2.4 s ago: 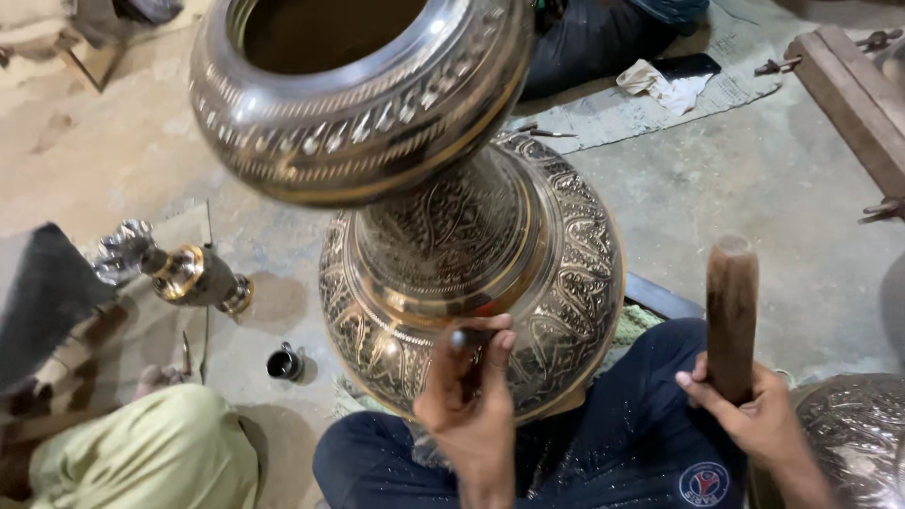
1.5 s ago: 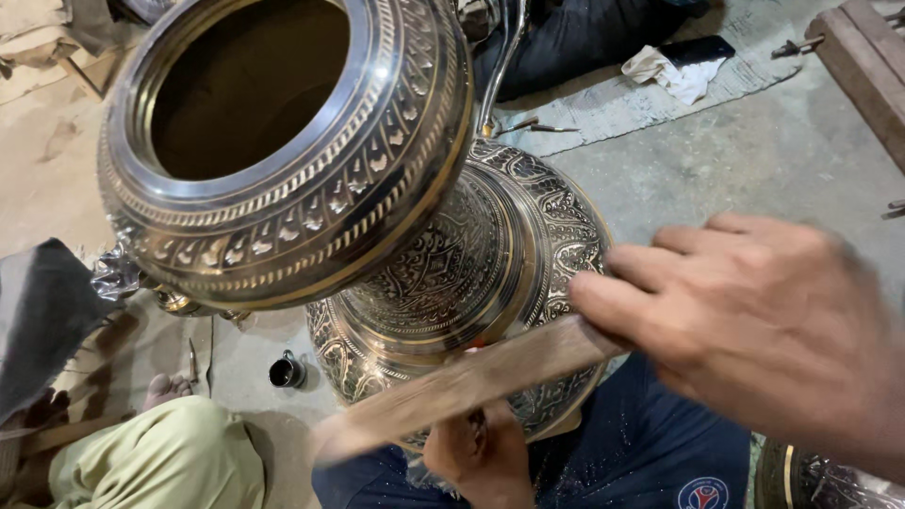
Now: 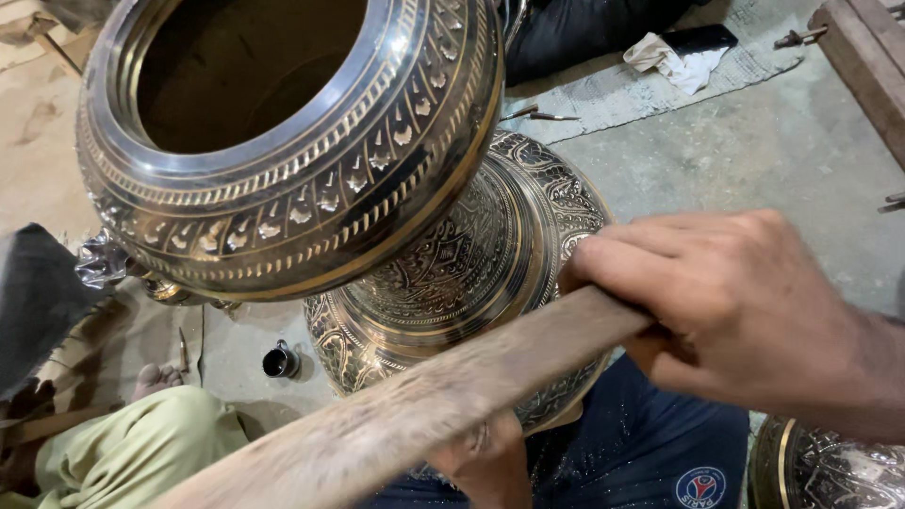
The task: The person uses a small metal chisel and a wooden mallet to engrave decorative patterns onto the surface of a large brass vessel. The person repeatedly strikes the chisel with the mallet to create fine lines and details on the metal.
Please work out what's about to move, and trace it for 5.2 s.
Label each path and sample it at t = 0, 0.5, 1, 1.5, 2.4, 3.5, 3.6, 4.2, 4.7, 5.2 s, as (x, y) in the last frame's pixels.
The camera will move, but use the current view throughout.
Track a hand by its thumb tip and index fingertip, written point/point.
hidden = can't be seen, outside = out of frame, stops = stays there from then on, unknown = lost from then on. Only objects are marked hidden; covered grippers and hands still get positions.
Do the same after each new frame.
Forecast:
wooden stick mallet: (474, 375) (556, 352) (506, 404) (508, 394) (510, 369) (539, 406) (516, 405) (552, 411) (545, 379) (529, 402)
small metal chisel: hidden (488, 420) hidden hidden (479, 433) hidden hidden (486, 386) (489, 438) (500, 446)
left hand: (489, 379)/(472, 360) (496, 386)/(485, 367) (498, 390)/(478, 357) (475, 392)/(486, 355) (496, 390)/(462, 370) (502, 397)/(484, 366) (495, 407)/(484, 365) (495, 384)/(482, 361) (512, 390)/(486, 378) (506, 397)/(492, 390)
right hand: (604, 313)/(597, 293) (602, 311)/(613, 292) (609, 328)/(611, 305) (612, 332)/(620, 311) (637, 335)/(617, 295) (611, 350)/(609, 324) (613, 331)/(609, 309) (578, 344)/(601, 331) (622, 334)/(630, 317) (664, 419)/(644, 351)

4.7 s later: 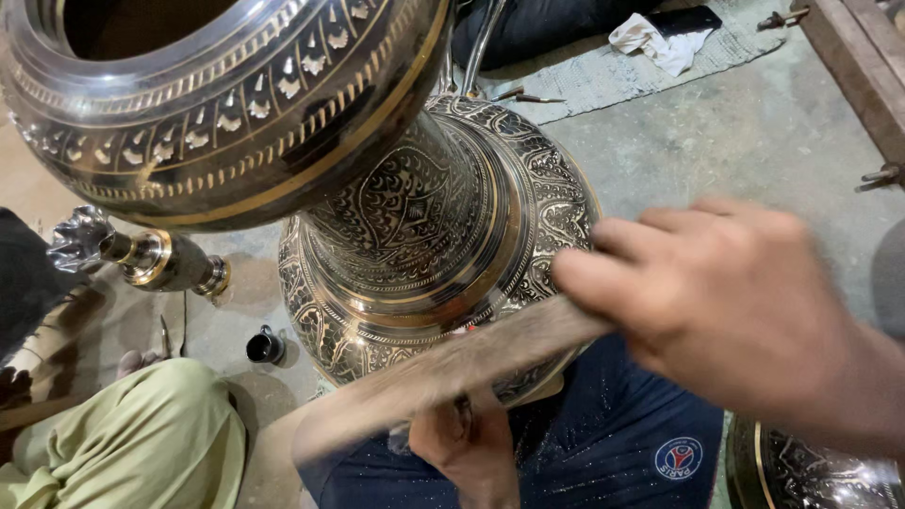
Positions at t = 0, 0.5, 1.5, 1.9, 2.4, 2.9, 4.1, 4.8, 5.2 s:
wooden stick mallet: (516, 344) (501, 367) (518, 398) (522, 402) (541, 401) (561, 331) (671, 343) (688, 280) (612, 296)
small metal chisel: (462, 406) (475, 415) (462, 366) (459, 369) (462, 367) (467, 406) hidden (434, 335) (449, 366)
left hand: (487, 359)/(461, 347) (482, 368)/(468, 361) (491, 368)/(459, 345) (489, 365)/(467, 347) (471, 388)/(461, 349) (489, 378)/(458, 355) (316, 487)/(295, 482) (468, 354)/(456, 319) (467, 359)/(446, 337)
right hand: (591, 298)/(599, 282) (631, 382)/(614, 316) (626, 355)/(605, 326) (605, 321)/(599, 295) (546, 320)/(547, 296) (599, 307)/(588, 284) (633, 385)/(634, 361) (681, 359)/(666, 333) (678, 382)/(664, 315)

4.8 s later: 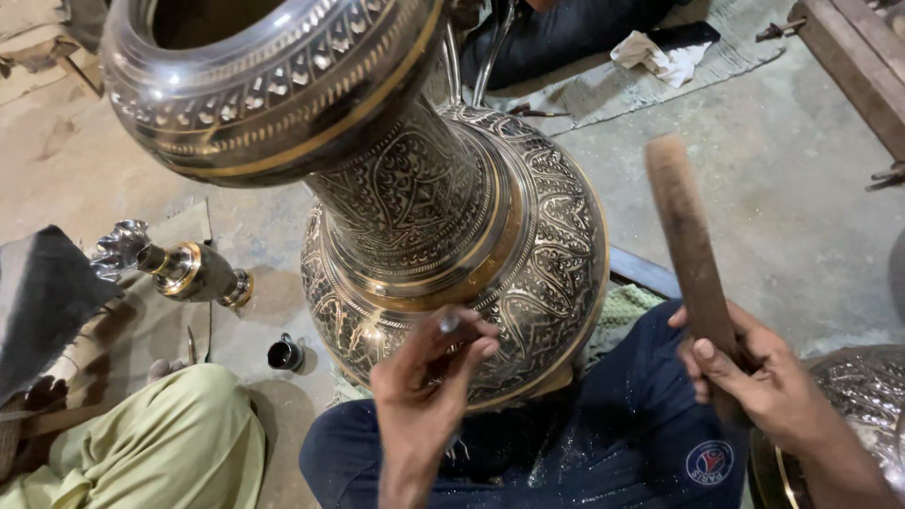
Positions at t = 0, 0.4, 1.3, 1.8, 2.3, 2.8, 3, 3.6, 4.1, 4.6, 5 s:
wooden stick mallet: (697, 276) (619, 289) (550, 335) (545, 369) (547, 369) (522, 376) (532, 363) (561, 329) (549, 353) (562, 342) (573, 352)
small metal chisel: (451, 331) (466, 360) (466, 381) (479, 410) (478, 410) (477, 410) (476, 410) (461, 390) hidden hidden hidden
left hand: (483, 348)/(471, 315) (483, 354)/(462, 333) (481, 356)/(468, 342) (498, 351)/(472, 334) (499, 352)/(472, 333) (498, 359)/(465, 332) (489, 366)/(497, 350) (482, 348)/(479, 333) (485, 366)/(486, 371) (479, 365)/(483, 353) (483, 363)/(488, 353)
right hand: (695, 352)/(680, 329) (686, 367)/(670, 305) (653, 366)/(636, 297) (625, 357)/(628, 328) (632, 348)/(632, 326) (635, 341)/(628, 312) (625, 336)/(617, 309) (643, 323)/(639, 297) (645, 363)/(637, 334) (645, 344)/(639, 325) (652, 329)/(632, 305)

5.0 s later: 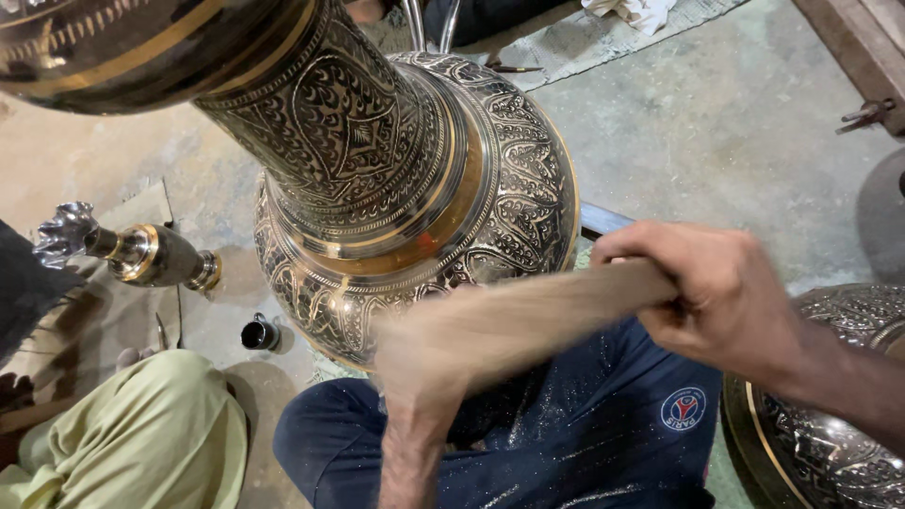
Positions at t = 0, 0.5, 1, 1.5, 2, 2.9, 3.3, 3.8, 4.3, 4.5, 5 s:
wooden stick mallet: (552, 311) (562, 285) (556, 311) (552, 296) (513, 379) (535, 351) (560, 310) (538, 328) (607, 277) (677, 288) (598, 313)
small metal chisel: hidden hidden hidden (468, 336) (455, 324) (464, 320) (473, 316) (486, 312) (499, 307) (502, 302) hidden
left hand: (461, 328)/(465, 316) (462, 321)/(466, 304) (470, 316)/(462, 303) (473, 327)/(467, 308) (486, 328)/(460, 298) (491, 340)/(464, 301) (481, 325)/(467, 295) (484, 331)/(466, 314) (475, 324)/(507, 286) (470, 323)/(501, 286) (468, 335)/(500, 300)
right hand: (631, 283)/(610, 258) (636, 266)/(618, 247) (643, 278)/(622, 248) (634, 340)/(632, 286) (627, 314)/(613, 288) (620, 274)/(623, 262) (614, 262)/(617, 257) (620, 268)/(617, 247) (629, 345)/(628, 290) (636, 333)/(642, 312) (657, 325)/(649, 311)

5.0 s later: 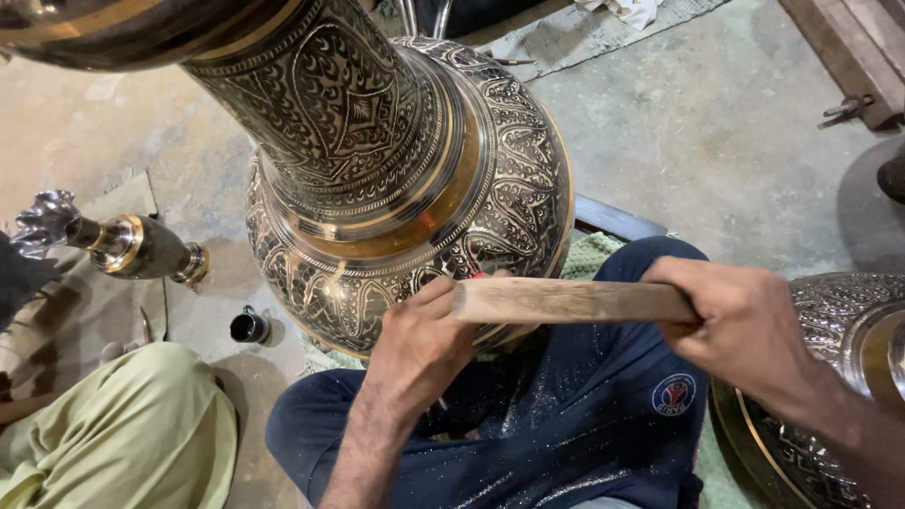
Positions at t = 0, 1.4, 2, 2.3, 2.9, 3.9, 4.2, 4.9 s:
wooden stick mallet: (594, 303) (713, 262) (646, 248) (600, 243) (573, 255) (595, 268) (613, 328) (599, 237)
small metal chisel: hidden (433, 235) (493, 270) (489, 269) hidden hidden (506, 289) (492, 266)
left hand: (466, 324)/(498, 288) (454, 268)/(442, 227) (460, 314)/(482, 248) (460, 304)/(484, 251) (469, 311)/(491, 286) (474, 320)/(492, 290) (473, 318)/(500, 278) (468, 308)/(482, 245)
right hand: (652, 313)/(645, 300) (650, 297)/(664, 273) (663, 320)/(660, 246) (678, 296)/(659, 213) (638, 280)/(611, 207) (678, 294)/(639, 232) (652, 296)/(622, 240) (661, 276)/(620, 205)

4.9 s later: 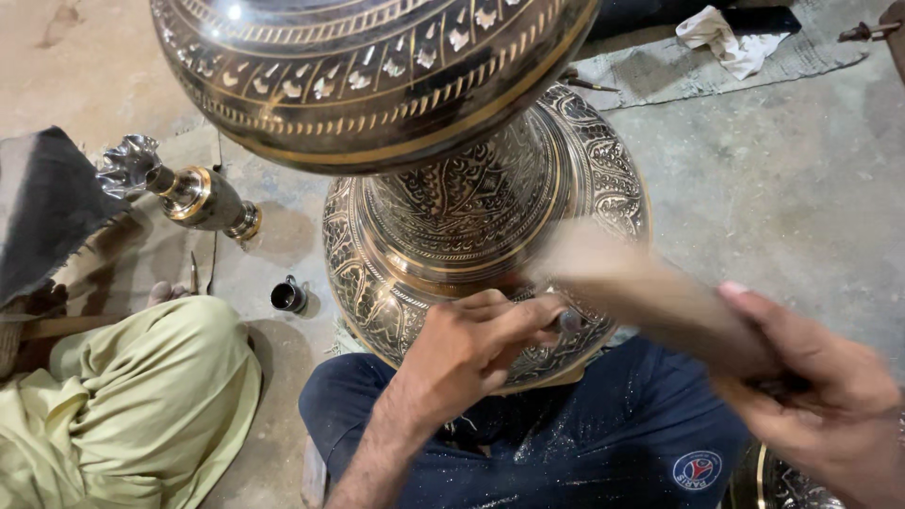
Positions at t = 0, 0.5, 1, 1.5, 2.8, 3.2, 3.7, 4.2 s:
wooden stick mallet: (672, 311) (631, 312) (631, 319) (716, 308) (729, 311) (733, 304) (722, 272) (677, 291)
small metal chisel: (559, 320) (560, 316) (561, 313) (562, 310) (578, 312) (578, 312) (562, 292) (549, 290)
left hand: (520, 352)/(556, 299) (504, 346)/(547, 326) (499, 356)/(544, 334) (525, 349)/(557, 291) (518, 343)/(567, 295) (509, 344)/(567, 298) (528, 333)/(557, 271) (507, 342)/(540, 305)
right hand: (727, 366)/(707, 288) (715, 361)/(708, 279) (716, 352)/(696, 277) (721, 338)/(704, 290) (707, 328)/(706, 279) (733, 357)/(708, 287) (766, 338)/(772, 261) (758, 349)/(738, 280)

